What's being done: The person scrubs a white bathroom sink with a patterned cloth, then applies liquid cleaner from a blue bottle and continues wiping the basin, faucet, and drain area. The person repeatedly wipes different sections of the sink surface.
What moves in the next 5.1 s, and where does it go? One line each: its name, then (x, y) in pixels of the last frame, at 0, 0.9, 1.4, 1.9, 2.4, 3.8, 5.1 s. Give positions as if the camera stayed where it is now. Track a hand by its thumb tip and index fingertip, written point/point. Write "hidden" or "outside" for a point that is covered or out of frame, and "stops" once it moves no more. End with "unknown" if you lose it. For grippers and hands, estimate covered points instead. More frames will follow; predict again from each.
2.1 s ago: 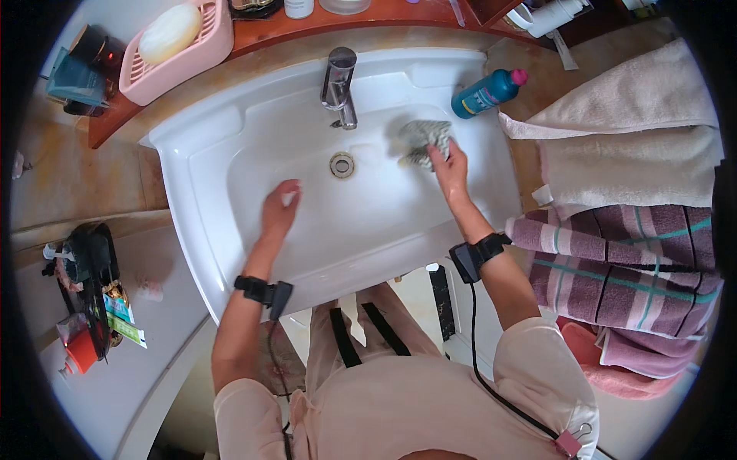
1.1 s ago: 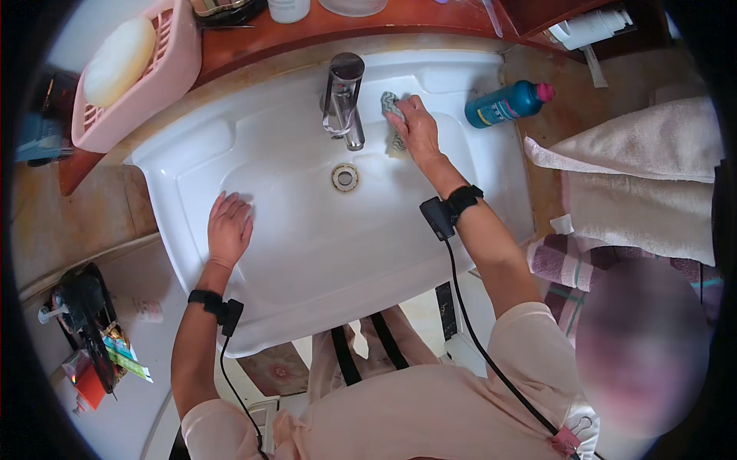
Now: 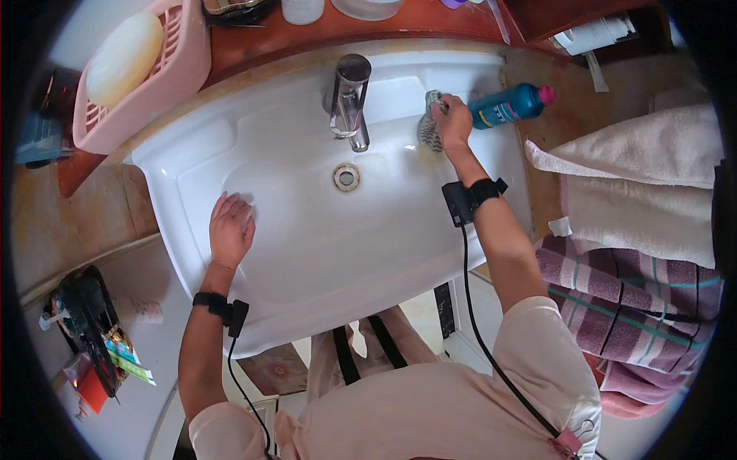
grey-green patterned cloth: (431, 122) (417, 103) (415, 108) (408, 107) (431, 109) (413, 110) (449, 105)
right hand: (436, 104)/(441, 96) (416, 112)/(416, 90) (414, 125)/(410, 102) (410, 94)/(410, 83) (409, 100)/(409, 83) (412, 115)/(402, 98) (445, 87)/(460, 72)

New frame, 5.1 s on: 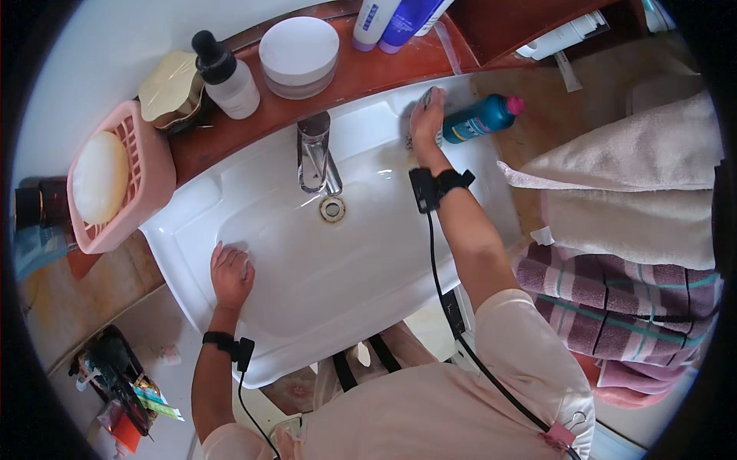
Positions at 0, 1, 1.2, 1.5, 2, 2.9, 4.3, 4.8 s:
grey-green patterned cloth: (424, 121) (412, 109) (385, 119) (402, 112) (389, 123) (390, 116) (382, 136) (400, 174)
right hand: (417, 104)/(431, 86) (430, 100)/(430, 77) (385, 109)/(376, 86) (399, 93)/(395, 78) (384, 100)/(376, 84) (392, 99)/(383, 85) (386, 136)/(381, 112) (411, 170)/(394, 155)

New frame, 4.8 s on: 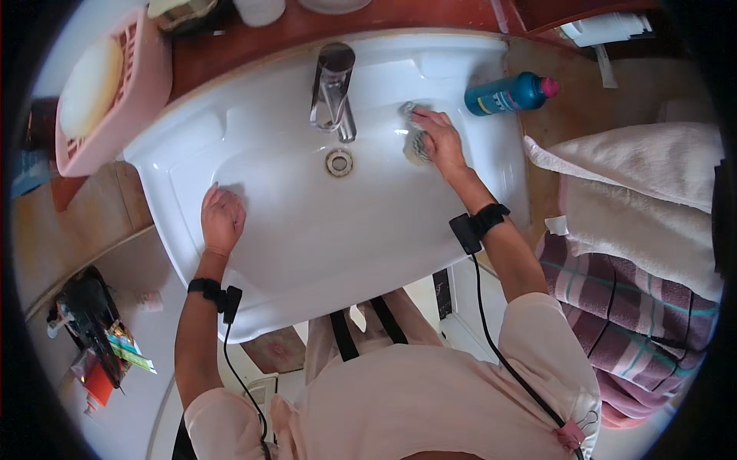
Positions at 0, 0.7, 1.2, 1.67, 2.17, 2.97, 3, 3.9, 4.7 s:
grey-green patterned cloth: (416, 137) (409, 150) (389, 144) (384, 143) (426, 134) (400, 109) (390, 110) (415, 119) (437, 108)
right hand: (428, 135)/(413, 117) (374, 171)/(375, 146) (356, 169)/(355, 144) (358, 169)/(352, 144) (389, 157)/(396, 127) (397, 112)/(411, 104) (385, 114)/(400, 104) (423, 142)/(417, 128) (431, 129)/(429, 115)

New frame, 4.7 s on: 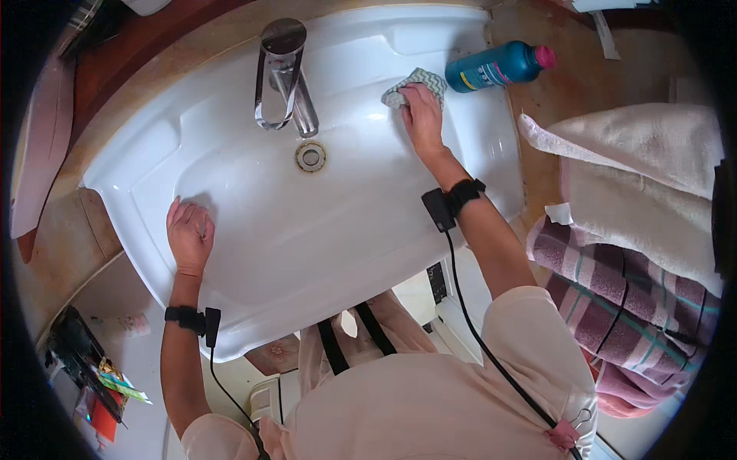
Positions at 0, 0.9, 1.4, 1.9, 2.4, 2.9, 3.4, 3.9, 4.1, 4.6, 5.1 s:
grey-green patterned cloth: (416, 87) (388, 81) (394, 89) (394, 90) (364, 89) (381, 82) (309, 114) (247, 119) (217, 139) (213, 141) (248, 127)
left hand: (203, 217)/(205, 214) (204, 216)/(204, 212) (206, 217)/(205, 213) (205, 217)/(205, 214) (208, 214)/(207, 213) (211, 212)/(209, 215) (214, 212)/(212, 213) (218, 211)/(215, 209) stops
right hand: (411, 111)/(407, 96) (397, 81)/(398, 65) (402, 85)/(395, 67) (406, 80)/(405, 66) (371, 86)/(367, 67) (344, 84)/(335, 61) (323, 114)/(307, 96) (244, 125)/(229, 113) (214, 150)/(199, 140) (214, 145)/(199, 133) (245, 138)/(231, 124)

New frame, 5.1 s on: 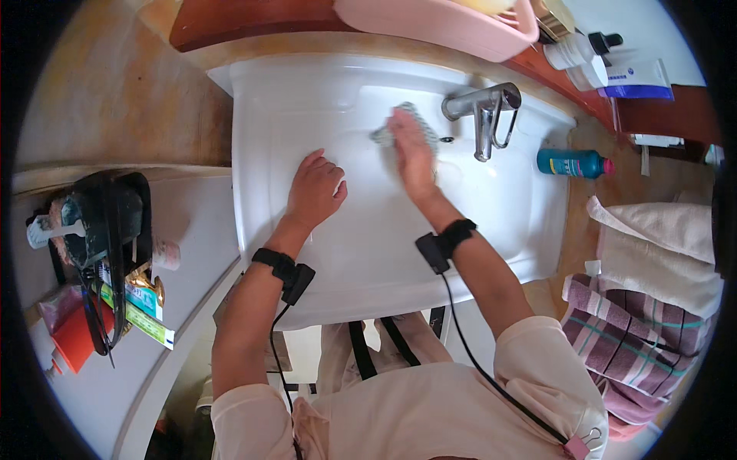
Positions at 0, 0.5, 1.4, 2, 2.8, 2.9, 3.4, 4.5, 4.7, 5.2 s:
grey-green patterned cloth: (404, 129) (426, 140) (328, 189) (331, 246) (368, 219) (382, 194) (388, 181) (368, 143) (333, 147) (342, 142)
left hand: (341, 182)/(339, 178) (322, 163)/(328, 152) (265, 160)/(269, 143) (258, 209)/(259, 193) (318, 179)/(318, 152) (315, 180)/(316, 152) (323, 187)/(327, 164) (353, 134)/(345, 136) (323, 138)/(318, 135) (334, 137)/(339, 123)
right hand: (395, 135)/(391, 118) (435, 138)/(430, 124) (341, 191)/(333, 173) (326, 258)/(319, 229) (359, 231)/(346, 209) (373, 205)/(359, 185) (390, 182)/(392, 168) (502, 251)/(501, 247) stops

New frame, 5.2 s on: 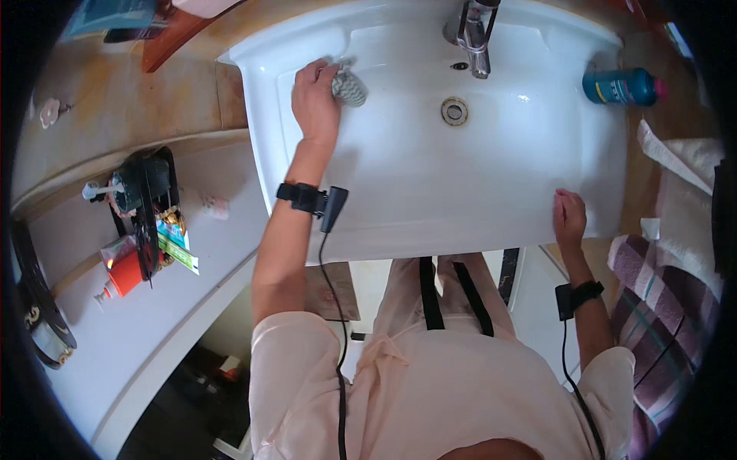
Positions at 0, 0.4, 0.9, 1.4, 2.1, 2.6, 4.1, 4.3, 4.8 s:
grey-green patterned cloth: (347, 86) (354, 122) (360, 99) (366, 93) (376, 85) (415, 63) (431, 63) (433, 58) (440, 57)
left hand: (337, 84)/(339, 70) (333, 121)/(336, 111) (347, 83)/(349, 68) (355, 71)/(355, 62) (372, 65)/(368, 57) (405, 38)/(398, 28) (423, 64)/(433, 45) (427, 59)/(436, 42) (431, 55)/(440, 39)

